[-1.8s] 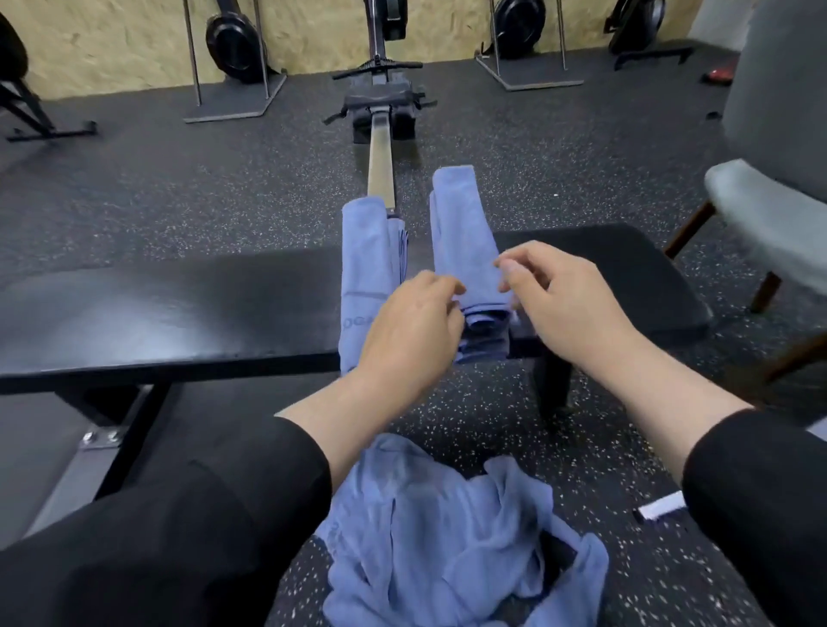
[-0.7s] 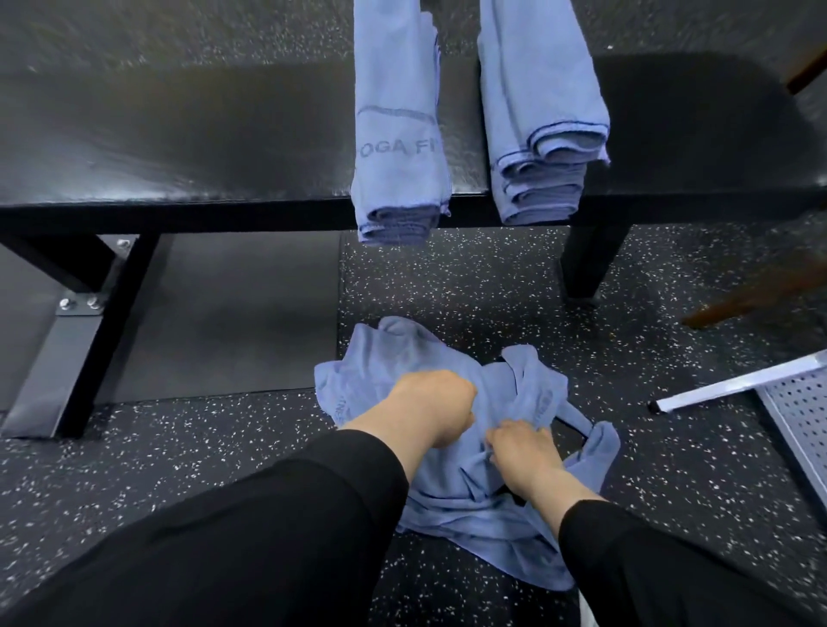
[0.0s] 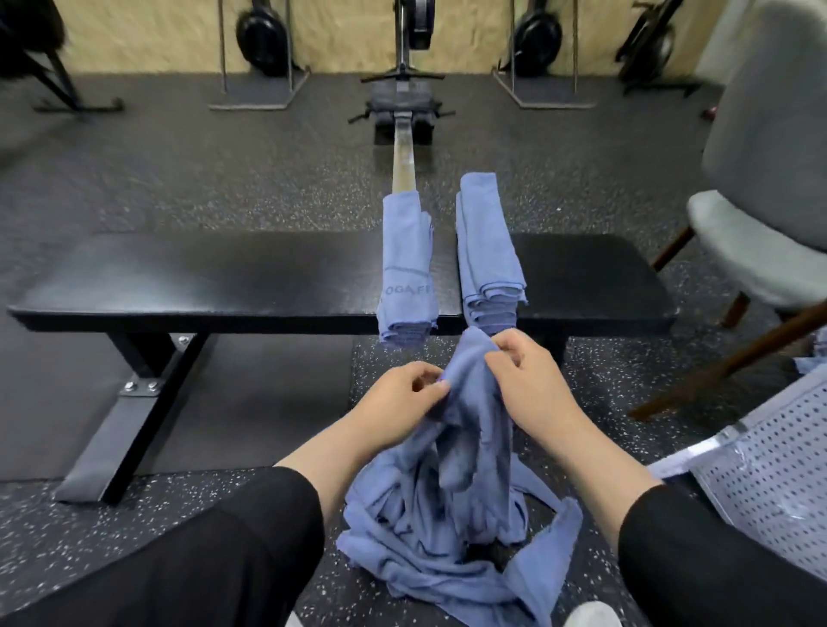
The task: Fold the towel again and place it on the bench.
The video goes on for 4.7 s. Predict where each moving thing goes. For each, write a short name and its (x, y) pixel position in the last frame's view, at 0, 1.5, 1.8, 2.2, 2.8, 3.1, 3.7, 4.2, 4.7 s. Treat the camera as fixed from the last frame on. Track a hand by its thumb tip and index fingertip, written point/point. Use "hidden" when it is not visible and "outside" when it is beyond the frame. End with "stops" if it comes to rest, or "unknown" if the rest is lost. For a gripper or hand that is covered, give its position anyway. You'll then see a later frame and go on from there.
blue towel: (468, 433) (434, 380) (450, 390) (462, 390) (451, 380) (462, 405) (453, 384) (466, 404) (443, 356)
left hand: (448, 382)/(448, 382) (369, 254)/(384, 265) (433, 297)/(445, 294) (450, 313)/(440, 332) (411, 287)/(419, 276) (462, 332)/(458, 332) (393, 283)/(396, 288) (454, 318)/(445, 338) (409, 290)/(409, 276)
right hand: (493, 355)/(489, 365) (467, 318)/(473, 338) (473, 315)/(474, 335) (461, 323)/(456, 336) (466, 320)/(465, 334) (467, 333)/(456, 344) (475, 326)/(476, 341) (470, 328)/(466, 328) (478, 318)/(477, 336)

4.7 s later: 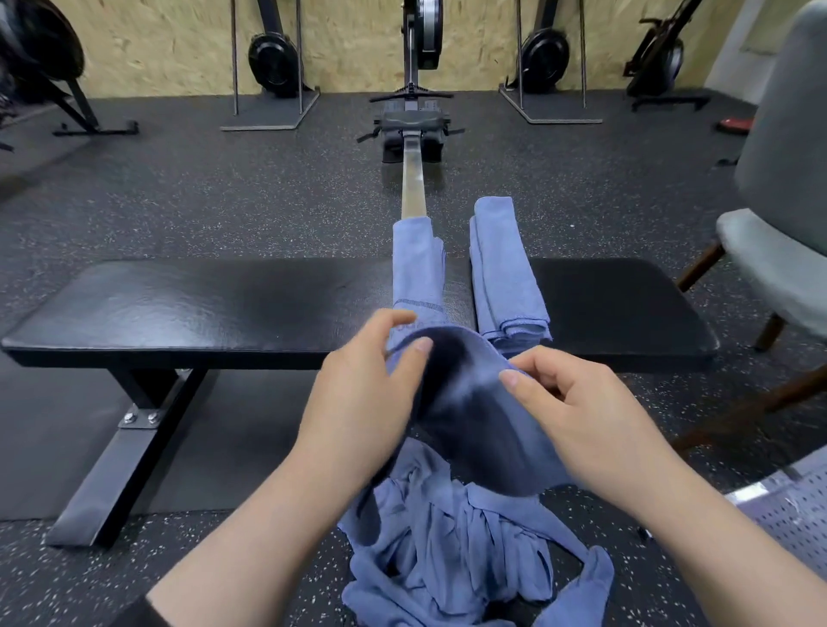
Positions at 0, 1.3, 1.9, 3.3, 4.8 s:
blue towel: (463, 414) (456, 475) (494, 422) (499, 491) (472, 488)
left hand: (424, 341)/(424, 323) (428, 348)/(424, 375) (514, 399)/(508, 432) (414, 414)/(424, 425) (324, 388)/(306, 425)
right hand: (505, 374)/(503, 396) (501, 392)/(480, 420) (506, 386)/(491, 406) (568, 373)/(529, 383) (652, 412)/(619, 409)

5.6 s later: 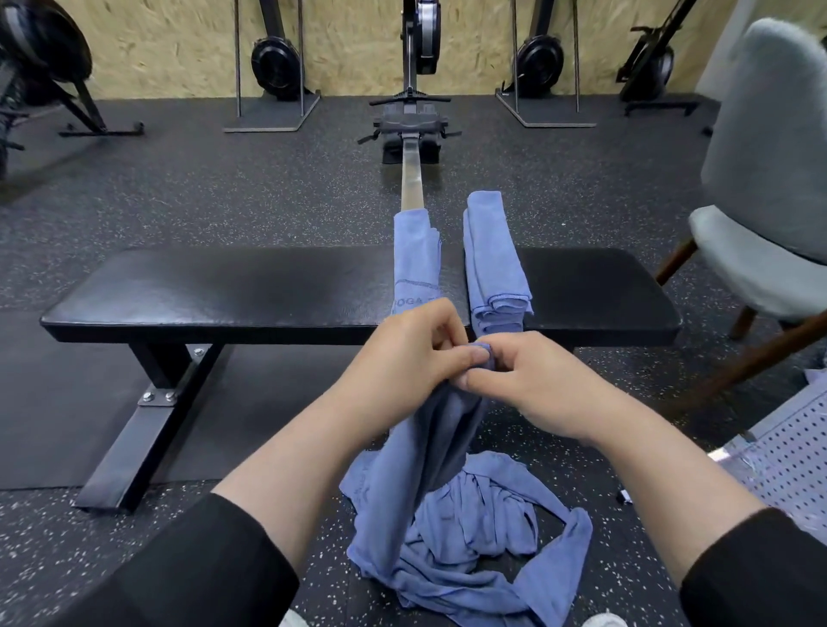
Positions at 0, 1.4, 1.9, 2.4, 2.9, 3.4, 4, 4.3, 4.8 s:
blue towel: (426, 446) (450, 401) (447, 401) (470, 366) (471, 372) (468, 408) (448, 374) (455, 372) (451, 382)
left hand: (485, 347)/(459, 352) (323, 332)/(332, 350) (385, 312)/(391, 326) (474, 324)/(476, 327) (440, 343)/(455, 318) (429, 381)/(422, 377) (410, 339)/(388, 346) (401, 339)/(388, 332) (427, 342)/(415, 347)
right hand: (451, 379)/(476, 386) (590, 319)/(578, 338) (515, 322)/(503, 337) (484, 322)/(462, 343) (495, 338)/(477, 345) (502, 342)/(487, 349) (512, 328)/(498, 338) (510, 320)/(501, 321) (474, 334)/(483, 308)

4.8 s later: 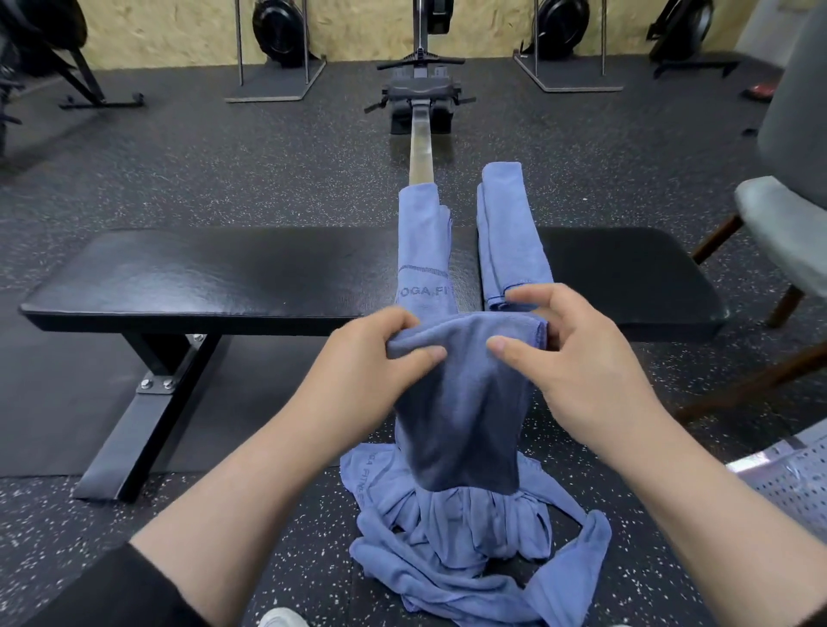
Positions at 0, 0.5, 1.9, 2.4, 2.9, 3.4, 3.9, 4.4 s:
blue towel: (463, 398) (464, 399) (440, 373) (397, 361) (391, 348) (389, 339) (421, 273) (422, 261)
left hand: (434, 348)/(420, 354) (462, 312)/(438, 340) (432, 280)/(441, 283) (363, 243)/(369, 250) (314, 233)/(323, 237) (338, 240)/(338, 238) (408, 184)/(407, 178) (416, 204)/(398, 189)
right hand: (491, 340)/(503, 307) (472, 325)/(481, 327) (435, 352)/(431, 348) (411, 439)/(417, 437) (440, 406)/(452, 433) (444, 394)/(446, 393) (449, 319)/(442, 327) (426, 293)/(442, 265)

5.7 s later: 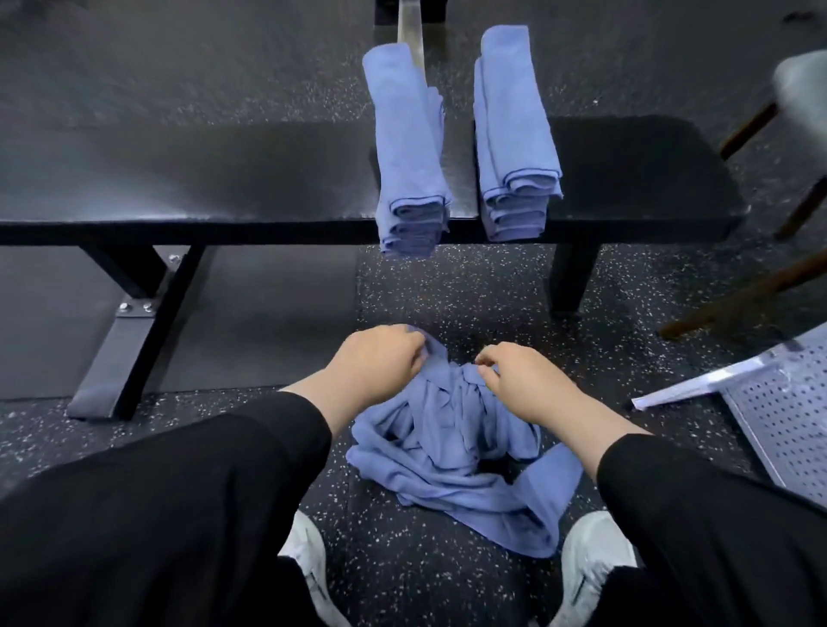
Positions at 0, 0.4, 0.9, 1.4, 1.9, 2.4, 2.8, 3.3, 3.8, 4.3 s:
blue towel: (450, 414) (450, 414) (447, 404) (458, 398) (487, 374) (502, 356) (441, 291) (448, 244) (438, 297) (451, 283)
left hand: (421, 347)/(412, 350) (434, 376)/(424, 373) (433, 366)/(424, 365) (436, 358)/(427, 357) (487, 285)/(505, 258) (473, 222)/(470, 253) (457, 209)/(445, 247) (410, 210)/(411, 236) (460, 185)/(446, 203) (420, 228)/(406, 259)
right hand: (483, 366)/(481, 367) (483, 397)/(476, 381) (475, 390)/(454, 384) (489, 359)/(481, 365) (484, 256)/(488, 252) (546, 199)/(536, 194) (538, 151)/(521, 179) (544, 142)/(529, 165) (460, 204)/(467, 230) (511, 188)/(514, 197)

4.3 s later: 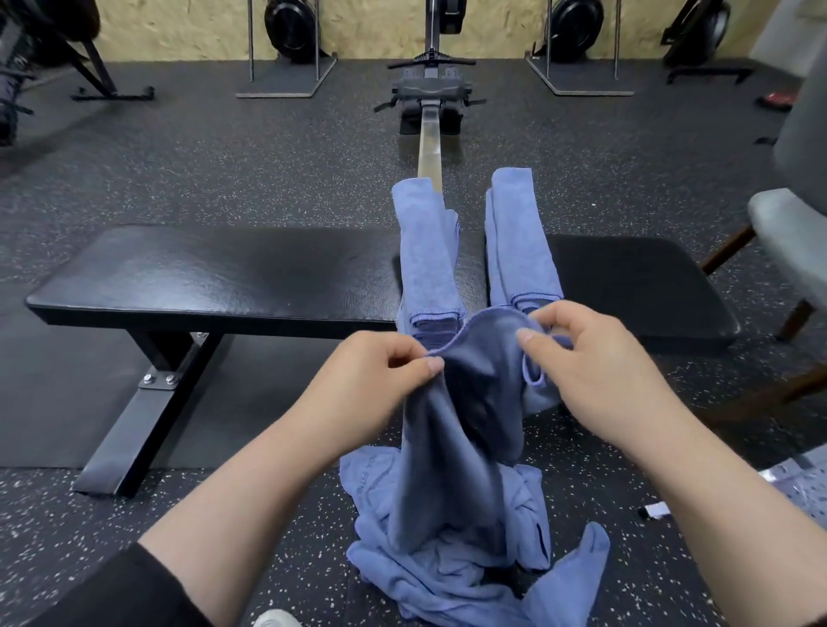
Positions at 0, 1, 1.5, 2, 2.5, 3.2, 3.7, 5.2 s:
blue towel: (465, 420) (476, 405) (430, 471) (477, 406) (452, 448) (431, 440) (460, 427) (481, 492)
left hand: (439, 361)/(425, 387) (428, 338)/(419, 365) (477, 354)/(448, 373) (438, 346)/(416, 380) (449, 374)/(428, 393) (408, 360)/(429, 357) (432, 349)/(428, 361) (436, 408)/(440, 420)
right hand: (517, 332)/(519, 339) (525, 331)/(538, 355) (465, 367)/(479, 392) (492, 357)/(497, 349) (487, 353)/(477, 369) (504, 370)/(491, 376) (485, 357)/(476, 375) (521, 360)/(491, 346)

